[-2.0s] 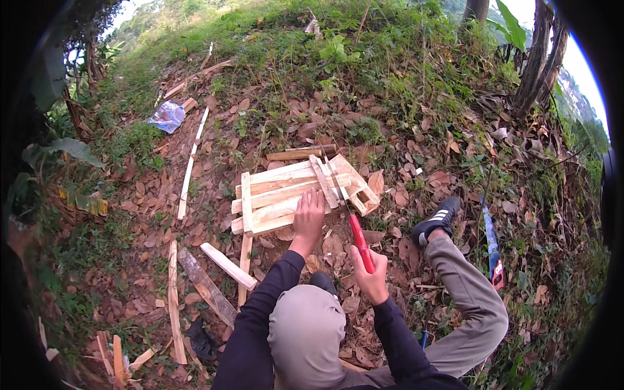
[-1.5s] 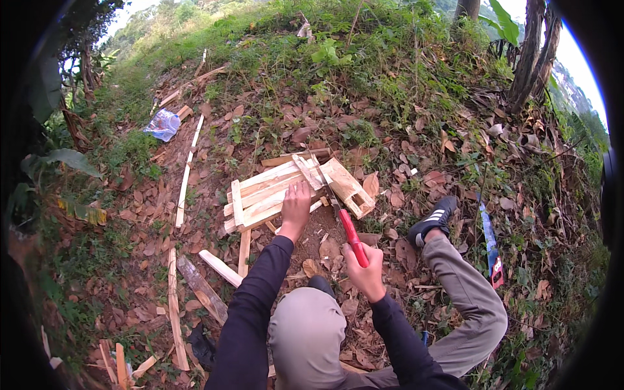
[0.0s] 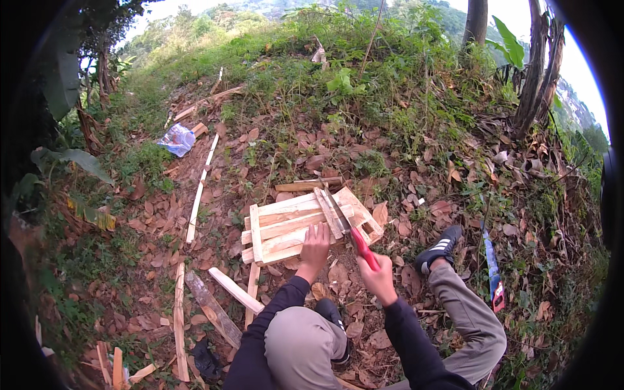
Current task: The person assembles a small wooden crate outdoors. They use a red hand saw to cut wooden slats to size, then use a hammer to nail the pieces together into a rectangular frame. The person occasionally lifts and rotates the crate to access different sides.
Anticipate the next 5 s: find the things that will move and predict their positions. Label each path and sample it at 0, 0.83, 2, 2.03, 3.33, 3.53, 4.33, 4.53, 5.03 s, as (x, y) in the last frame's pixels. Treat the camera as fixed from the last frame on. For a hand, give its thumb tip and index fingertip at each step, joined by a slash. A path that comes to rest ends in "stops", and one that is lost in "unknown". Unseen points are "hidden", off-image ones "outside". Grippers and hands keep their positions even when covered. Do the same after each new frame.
red-handled hand saw: (348, 224) (348, 227) (351, 241) (349, 244) (350, 226) (348, 217) (354, 219) (356, 247) (356, 243)
slatted wooden crate frame: (295, 225) (299, 229) (298, 230) (294, 231) (300, 229) (297, 226) (306, 233) (298, 229) (296, 230)
left hand: (325, 237)/(325, 222) (325, 250)/(326, 235) (325, 247)/(326, 231) (323, 246)/(324, 230) (328, 245)/(329, 230) (328, 243)/(329, 228) (339, 250)/(341, 236) (330, 241)/(331, 226) (327, 246)/(328, 231)
right hand: (364, 260)/(366, 270) (355, 259)/(356, 270) (358, 271)/(356, 276) (355, 277)/(352, 280) (365, 270)/(365, 278) (361, 268)/(363, 275) (359, 244)/(361, 252) (366, 285)/(363, 290) (360, 275)/(360, 280)

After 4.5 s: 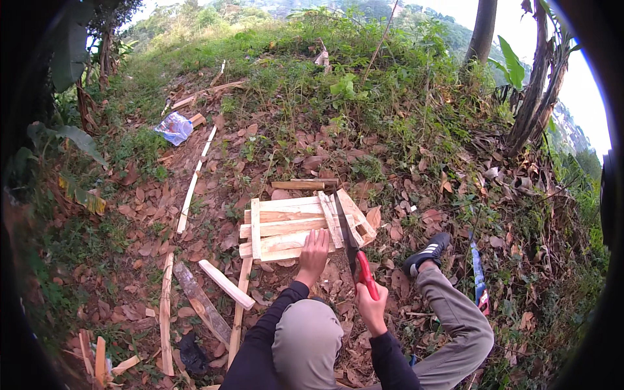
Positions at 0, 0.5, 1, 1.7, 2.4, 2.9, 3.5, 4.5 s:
red-handled hand saw: (352, 246) (351, 243) (349, 226) (351, 250) (453, 301) (455, 264) (436, 250) (437, 257)
slatted wooden crate frame: (293, 226) (291, 227) (295, 229) (293, 228) (301, 231) (300, 231) (304, 238) (301, 251)
left hand: (324, 240)/(326, 226) (321, 245)/(322, 230) (323, 252)/(325, 239) (319, 250)/(321, 236) (323, 249)/(328, 233) (313, 256)/(321, 230) (307, 272)/(321, 242) (318, 286)/(326, 255)
right hand: (359, 283)/(356, 288) (354, 273)/(353, 278) (357, 254)/(358, 263) (356, 289)/(355, 297) (460, 355)/(453, 367) (476, 266)/(485, 267) (458, 244)/(470, 235) (449, 253)/(462, 256)

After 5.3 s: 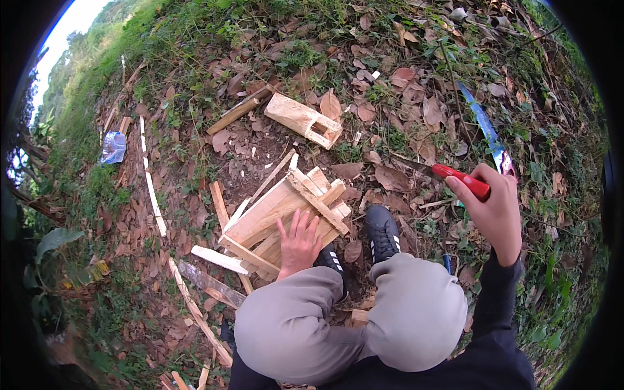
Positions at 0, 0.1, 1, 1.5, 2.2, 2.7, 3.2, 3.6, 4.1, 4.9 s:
red-handled hand saw: (437, 171) (442, 173) (455, 177) (457, 179) (454, 181) (446, 189) (435, 189) (412, 178) (344, 146) (291, 71)
slatted wooden crate frame: (285, 216) (288, 214) (262, 173) (277, 210) (256, 175) (267, 188) (247, 165) (244, 168) (248, 172) (262, 183)
left hand: (320, 238)/(315, 216) (303, 219)/(293, 200) (263, 209)/(260, 192) (288, 231)/(289, 218) (262, 205)/(268, 186) (261, 189)/(256, 179) (249, 181)/(246, 168) (268, 181)/(259, 171) (274, 186)/(266, 184) (285, 197)/(283, 194)
right hand: (455, 181)/(476, 189) (467, 181)/(484, 191) (493, 179)/(501, 195) (503, 184)/(506, 202) (496, 185)/(498, 200) (487, 206)/(493, 229) (475, 238)/(478, 249) (447, 226)/(451, 236) (386, 190)/(391, 194) (305, 98)/(328, 100)

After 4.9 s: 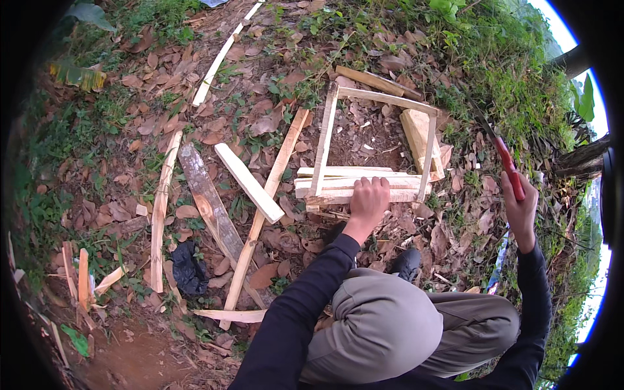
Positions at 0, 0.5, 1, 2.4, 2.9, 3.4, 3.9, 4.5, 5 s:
red-handled hand saw: (497, 141) (472, 219) (445, 222) stops
left hand: (377, 189)/(377, 185) (376, 187)/(376, 184) (380, 188)/(379, 185) (378, 191)/(379, 178) (373, 236)/(372, 226) (329, 180)/(314, 155) (326, 186)/(313, 192) (323, 172)/(322, 183) (316, 170)/(311, 184)
right hand: (505, 174)/(506, 185) (454, 259)/(466, 255) (398, 94)/(407, 86) (337, 106)/(338, 91) (357, 178)/(360, 167) (359, 162)/(358, 158) (358, 178)/(356, 174) (429, 180)/(430, 165) (402, 193)/(409, 182)

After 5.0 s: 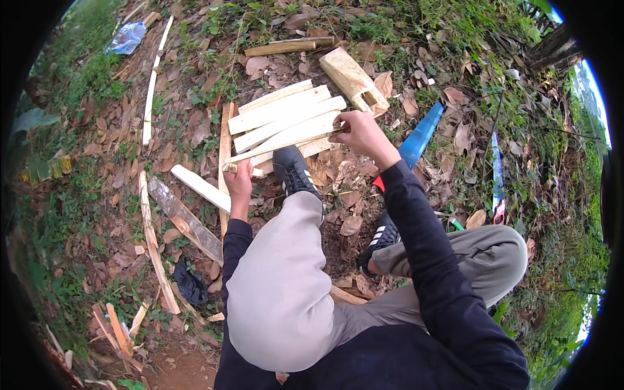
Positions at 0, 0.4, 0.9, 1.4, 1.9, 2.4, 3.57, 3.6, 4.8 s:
slatted wooden crate frame: (288, 129) (291, 126) (293, 127) (289, 123) (288, 128) (279, 132) (272, 132) stops
green-handled claw hammer: (456, 224) (456, 224) (456, 224) (456, 224) (455, 224) (509, 208) (260, 141) (263, 152) (254, 82)
left hand: (245, 155)/(244, 169) (242, 155)/(241, 169) (237, 151)/(239, 160) (239, 141)/(241, 149) (241, 148)/(244, 155) (249, 154)/(251, 165) (260, 147)/(262, 150) (260, 147)/(262, 150) (255, 148)/(256, 155)
right hand: (333, 140)/(339, 125) (384, 165)/(390, 161) (451, 70)/(453, 63) (452, 235)/(448, 239) (457, 232)/(461, 220) (513, 224)/(519, 203) (279, 155)/(295, 150) (281, 156)/(296, 151) (252, 120)/(262, 119)

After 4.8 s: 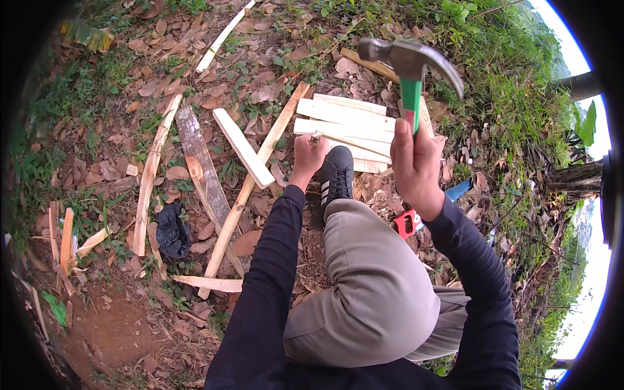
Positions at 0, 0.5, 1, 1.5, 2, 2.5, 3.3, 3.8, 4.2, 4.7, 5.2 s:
slatted wooden crate frame: (346, 134) (347, 133) (347, 135) (341, 134) (348, 136) (343, 135) (349, 135) (349, 137) (349, 137) (355, 139) (372, 133)
green-handled claw hammer: (410, 97) (343, 131) (406, 92) (341, 127) (423, 66) (336, 131) (379, 61) (471, 238) hidden hidden hidden
left hand: (323, 138)/(319, 145) (322, 134)/(317, 144) (324, 137)/(319, 146) (321, 136)/(316, 145) (324, 136)/(320, 144) (320, 135)/(315, 144) (323, 136)/(317, 146) (283, 140)/(289, 128) (305, 141)/(294, 127) (306, 162)/(306, 154) (320, 113)/(319, 121)
right hand: (394, 124)/(393, 127) (357, 149)/(371, 153) (386, 117)/(386, 117) (353, 143)/(368, 146) (401, 90)/(396, 99) (348, 146)/(361, 149) (380, 92)/(391, 105) (473, 244)/(481, 247) (446, 296)/(451, 296) (386, 175)/(391, 160) (428, 124)/(425, 119)

